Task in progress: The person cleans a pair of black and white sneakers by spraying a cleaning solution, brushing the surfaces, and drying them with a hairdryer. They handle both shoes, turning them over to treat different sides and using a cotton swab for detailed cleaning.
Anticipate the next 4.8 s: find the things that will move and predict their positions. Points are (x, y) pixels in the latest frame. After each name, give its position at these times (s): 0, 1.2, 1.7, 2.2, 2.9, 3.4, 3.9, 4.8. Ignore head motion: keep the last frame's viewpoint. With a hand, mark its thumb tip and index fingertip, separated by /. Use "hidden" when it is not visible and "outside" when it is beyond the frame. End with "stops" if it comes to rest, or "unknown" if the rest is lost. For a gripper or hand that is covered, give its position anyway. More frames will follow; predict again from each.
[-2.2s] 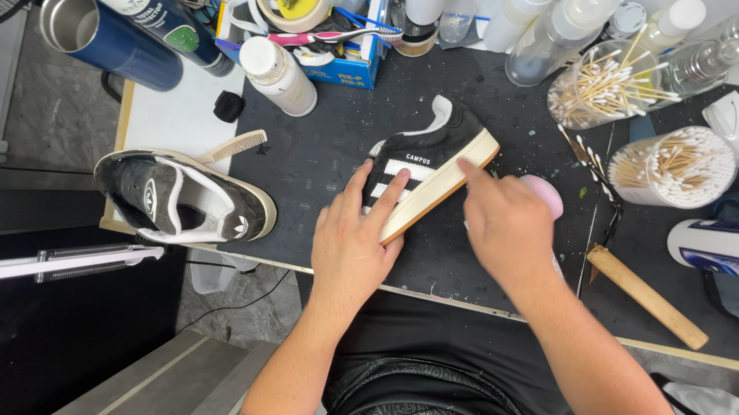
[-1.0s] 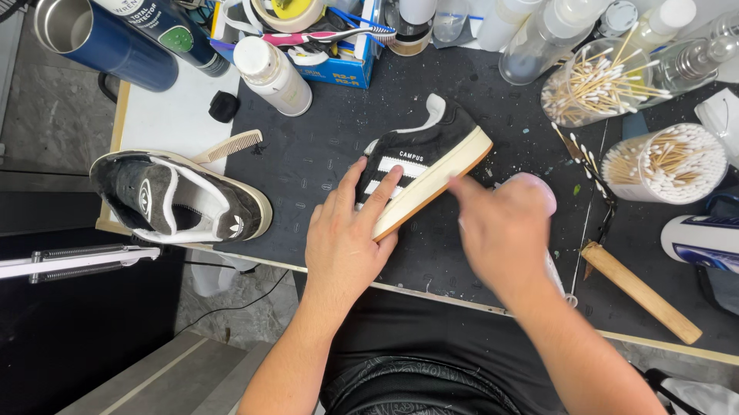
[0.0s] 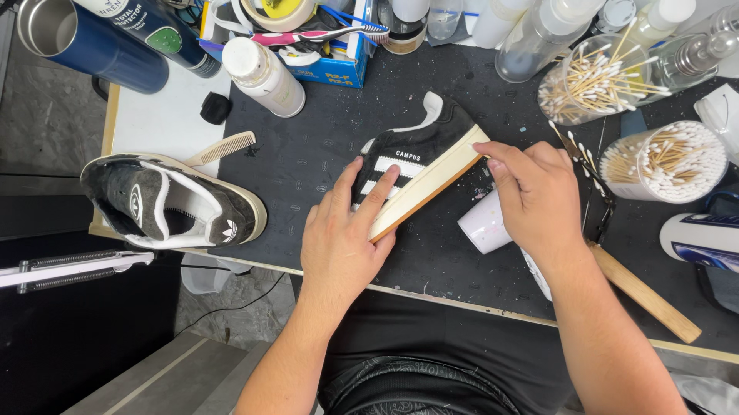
black sneaker with white stripes: (416, 166) (412, 165) (416, 167) (384, 197) (387, 195) (394, 187) (382, 180) (394, 151)
pink and white hairdryer: (493, 222) (493, 222) (493, 222) (493, 222) (493, 222) (493, 222) (511, 221) (548, 171)
cotton swab: (479, 148) (467, 137) (451, 160) (439, 163) (465, 184) (580, 164) (553, 213) (553, 213)
left hand: (388, 231)/(394, 168) (386, 231)/(391, 168) (388, 235)/(369, 160) (359, 261)/(324, 203) (366, 265)/(328, 223) (382, 258)/(348, 178) (355, 239)/(343, 157) (421, 190)/(357, 103)
right hand: (496, 159)/(484, 145) (479, 154)/(471, 142) (473, 172)/(462, 152) (462, 177)/(453, 162) (486, 206)/(480, 194) (558, 198)/(579, 181) (528, 277)/(551, 234) (553, 226)/(574, 190)

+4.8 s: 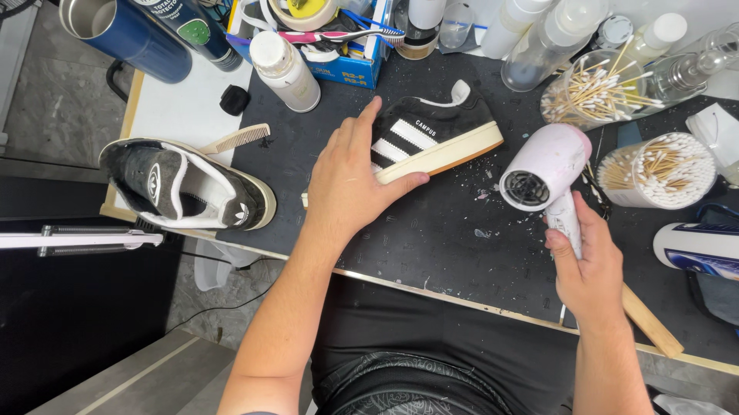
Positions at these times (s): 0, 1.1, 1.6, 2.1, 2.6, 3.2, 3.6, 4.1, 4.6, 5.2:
black sneaker with white stripes: (406, 144) (406, 162) (402, 164) (405, 152) (419, 148) (410, 157) (404, 159) (409, 150) (400, 161) (392, 165)
pink and white hairdryer: (550, 173) (596, 175) (547, 176) (542, 212) (533, 205) (464, 230) (487, 221) (518, 211) (543, 209) (584, 228)
left hand: (430, 183)/(376, 97) (421, 194)/(380, 128) (417, 199)/(407, 166) (425, 174)/(417, 168) (395, 189)/(407, 168) (380, 238)/(359, 199) (372, 239)/(364, 219) (427, 193)/(422, 160) (392, 198)/(401, 173) (426, 207)/(407, 193)
right hand: (552, 231)/(573, 198) (548, 234)/(600, 210) (506, 228)/(550, 196) (508, 245)/(513, 236) (507, 239)/(509, 223) (467, 268)/(459, 263) (478, 258)/(476, 241) (501, 244)/(502, 222) (507, 242)/(514, 227) (546, 259)/(550, 242)

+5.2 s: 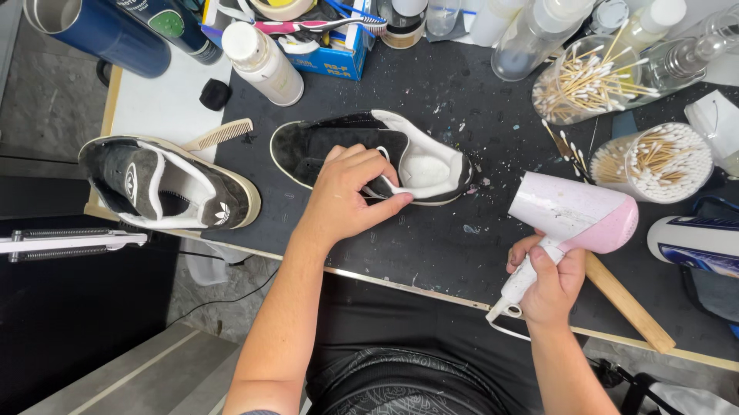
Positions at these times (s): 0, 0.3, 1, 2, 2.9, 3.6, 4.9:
black sneaker with white stripes: (372, 157) (375, 154) (372, 149) (376, 169) (411, 179) (420, 178) (421, 171)
pink and white hairdryer: (570, 219) (557, 216) (550, 227) (555, 225) (558, 223) stops
left hand: (408, 200)/(388, 187) (395, 200)/(396, 190) (455, 218)/(444, 198) (329, 129)/(328, 100) (390, 211)/(381, 206) (408, 164)/(377, 147) (403, 244)/(415, 126)
right hand: (536, 249)/(541, 232) (530, 252)/(534, 233) (526, 264)/(519, 239) (531, 261)/(527, 234) (530, 258)/(529, 233) (532, 258)/(530, 231) (537, 257)/(537, 231)

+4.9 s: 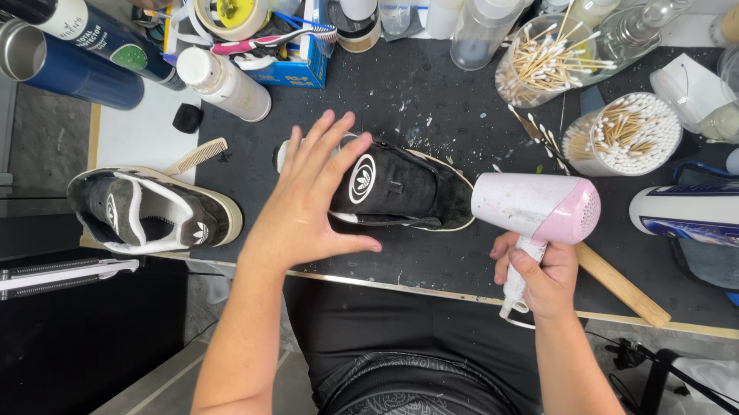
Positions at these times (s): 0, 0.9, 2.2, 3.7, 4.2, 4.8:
black sneaker with white stripes: (381, 182) (378, 155) (371, 156) (358, 201) (364, 174) (370, 170)
pink and white hairdryer: (536, 213) (541, 216) (525, 213) (514, 208) (525, 223) (499, 219)
left hand: (375, 254)/(367, 140) (391, 195)/(340, 127) (354, 197)/(356, 177) (342, 212)/(305, 170) (360, 204)/(338, 151) (343, 212)/(324, 181)
right hand: (517, 254)/(515, 227) (519, 253)/(518, 228) (506, 248)/(499, 227) (499, 248)/(498, 222) (504, 259)/(497, 233) (468, 263)/(472, 247)

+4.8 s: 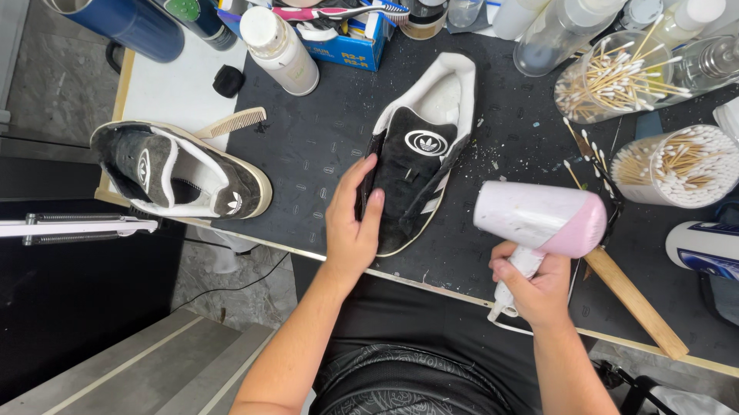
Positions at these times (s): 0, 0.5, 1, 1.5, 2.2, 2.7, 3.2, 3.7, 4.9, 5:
black sneaker with white stripes: (418, 156) (421, 157) (426, 156) (427, 159) (427, 159) (433, 165) (401, 169) (391, 201) stops
pink and white hairdryer: (538, 224) (531, 243) (570, 253) (616, 227) (613, 233) (570, 194) stops
left hand: (386, 195)/(371, 160) (438, 275)/(404, 228) (430, 215)/(430, 199) (420, 215)/(418, 203) (419, 197)/(417, 178) (465, 137)/(432, 117) (374, 161)/(369, 141) (356, 200)/(349, 192) (375, 196)/(358, 190) (376, 196)/(358, 189)
right hand: (498, 263)/(505, 248) (510, 275)/(539, 244) (552, 283)/(585, 260) (583, 273)/(617, 252) (590, 287)/(627, 249) (574, 247)/(598, 211) (550, 240)/(583, 217) (475, 247)/(479, 230) (452, 224)/(477, 181) (443, 238)/(475, 181)

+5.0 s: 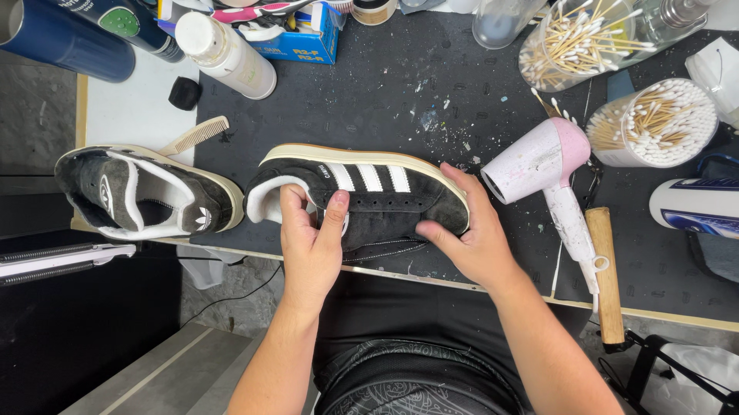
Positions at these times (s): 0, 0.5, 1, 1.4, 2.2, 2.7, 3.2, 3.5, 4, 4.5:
black sneaker with white stripes: (364, 202) (364, 200) (359, 194) (350, 187) (431, 151) (418, 154) (415, 154) (424, 163) (427, 167) (437, 163)
faded black sneaker with white stripes: (148, 193) (148, 193) (148, 193) (148, 193) (234, 190) (285, 200) (331, 165) (343, 150) (351, 148) (356, 138)
left hand: (342, 195)/(325, 190) (343, 194)/(327, 192) (348, 194)/(314, 180) (260, 187)/(232, 174) (288, 210)/(271, 196) (255, 249)/(205, 198) (293, 207)/(284, 173) (296, 188)/(296, 156) (288, 210)/(303, 159) (267, 220)/(297, 160)
right hand: (419, 229)/(445, 166) (462, 193)/(450, 170) (452, 194)/(448, 169) (393, 254)/(409, 192) (421, 252)/(449, 218) (415, 152)/(413, 102) (409, 108)/(421, 70) (409, 127)/(421, 112) (458, 156)/(491, 103) (415, 272)/(480, 205)

